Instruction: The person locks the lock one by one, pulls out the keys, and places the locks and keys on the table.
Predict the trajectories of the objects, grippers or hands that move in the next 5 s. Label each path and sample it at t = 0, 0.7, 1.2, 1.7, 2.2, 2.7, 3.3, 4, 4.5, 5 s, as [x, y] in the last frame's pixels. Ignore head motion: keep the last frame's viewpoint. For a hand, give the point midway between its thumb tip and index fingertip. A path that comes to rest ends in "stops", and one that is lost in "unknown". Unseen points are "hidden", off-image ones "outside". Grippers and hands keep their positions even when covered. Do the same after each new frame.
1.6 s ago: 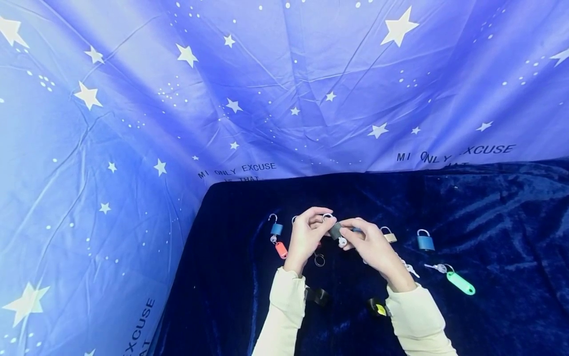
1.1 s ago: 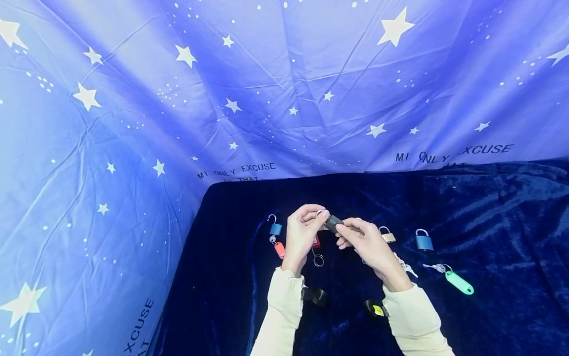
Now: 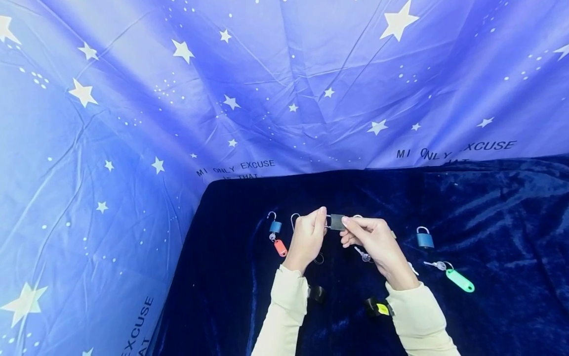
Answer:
left hand: [331, 221] [334, 223] [337, 224] [337, 225] [336, 224] [332, 226] [331, 222] [339, 216] stops

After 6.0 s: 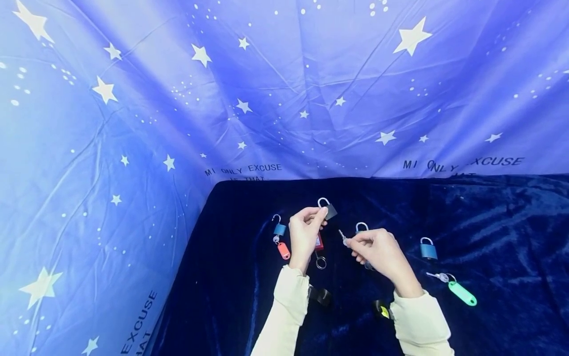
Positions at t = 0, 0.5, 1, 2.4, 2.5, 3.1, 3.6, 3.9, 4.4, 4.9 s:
dark gray padlock: [330, 211] [337, 223] [340, 231] stops
single silver key: [344, 238] [347, 252] [347, 257] [349, 259] [350, 258] hidden hidden hidden hidden hidden
red padlock: [319, 241] [319, 241] [319, 241] [319, 241] [319, 241] [319, 241] [313, 240] [314, 240] [317, 235] [317, 228]
silver key with metal ring: [320, 260] [320, 260] [320, 260] [320, 260] [320, 260] [320, 260] [319, 261] [319, 260] [319, 257] [320, 248]
left hand: [333, 211] [343, 222] [348, 227] [327, 224] [325, 223] [313, 229] [314, 236] [319, 238] [322, 232] [320, 223]
right hand: [356, 247] [359, 258] [359, 263] [361, 257] [359, 254] [335, 238] [327, 240] [326, 243] [329, 237] [328, 233]

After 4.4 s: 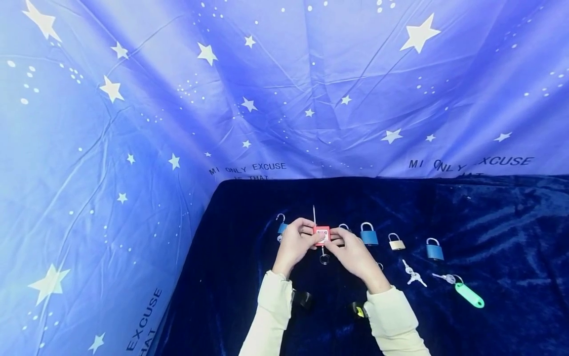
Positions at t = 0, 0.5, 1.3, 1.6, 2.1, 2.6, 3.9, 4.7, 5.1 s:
silver key with metal ring: [325, 256] [326, 247] [326, 251] [326, 252] [326, 252] [328, 248] [333, 246] stops
left hand: [327, 231] [325, 222] [315, 209] [315, 211] [316, 210] [321, 212] stops

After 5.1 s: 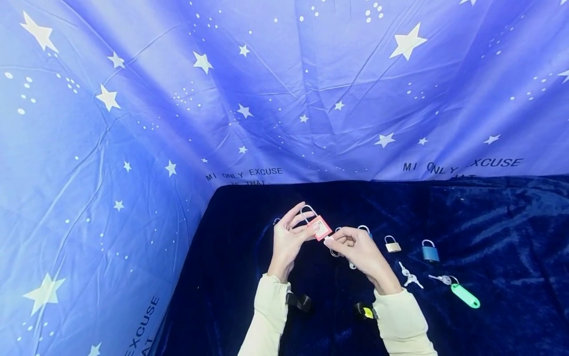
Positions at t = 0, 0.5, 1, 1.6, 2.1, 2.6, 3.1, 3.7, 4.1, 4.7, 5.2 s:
red padlock: [320, 227] [296, 218] [313, 234] [318, 237] [317, 236] [315, 227] stops
silver key with metal ring: [333, 248] [335, 242] [332, 256] [332, 258] stops
small blue padlock: [276, 222] [276, 222] [276, 222] [276, 222] [276, 222] [276, 222] [278, 233] [279, 230] [282, 227] [289, 219] [297, 221]
keys with red-orange tag: hidden [282, 251] [282, 251] [282, 251] [282, 251] [282, 251] [282, 251] [285, 252] [285, 251] [289, 243] [292, 243]
left hand: [318, 216] [292, 209] [314, 220] [318, 224] [315, 225] [289, 222] [285, 229] [290, 232] [294, 230] [303, 225] [312, 226]
right hand: [336, 244] [344, 248] [340, 259] [341, 261] [349, 256] [328, 252] [303, 254] [298, 258] [299, 254] [300, 240] [309, 240]

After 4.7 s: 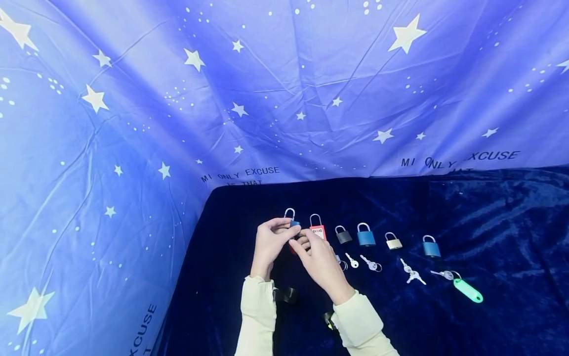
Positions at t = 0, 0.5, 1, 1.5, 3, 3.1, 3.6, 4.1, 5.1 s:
small blue padlock: [293, 223] [303, 224] [302, 227] [301, 229] [294, 229] [295, 229] [294, 231] [297, 235] [299, 231]
keys with red-orange tag: [293, 247] [295, 247] [298, 246] [299, 246] [310, 248] [311, 247] [313, 246] [320, 248] [318, 248]
left hand: [303, 225] [311, 226] [304, 222] [297, 219] [287, 227] [287, 227] [290, 229] [294, 230] [298, 227]
right hand: [300, 240] [309, 241] [307, 238] [307, 242] [310, 236] [310, 236] [309, 237] [312, 242] [314, 238]

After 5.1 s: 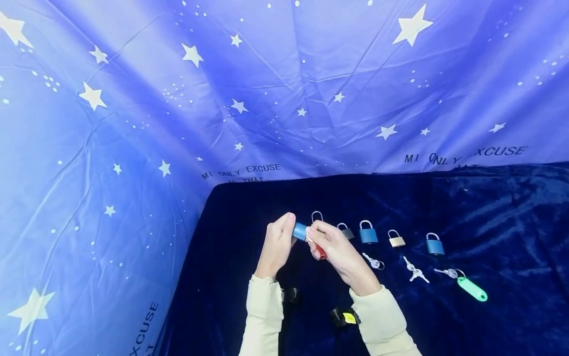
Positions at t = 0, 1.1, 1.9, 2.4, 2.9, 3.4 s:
small blue padlock: [300, 231] [294, 216] [293, 216] [282, 213] [285, 219] hidden
keys with red-orange tag: [320, 251] [304, 232] [308, 235] [310, 238] [307, 252] hidden
left hand: [300, 226] [303, 217] [301, 217] [292, 215] [296, 222] unknown
right hand: [316, 237] [306, 235] [309, 238] [311, 241] [316, 258] unknown

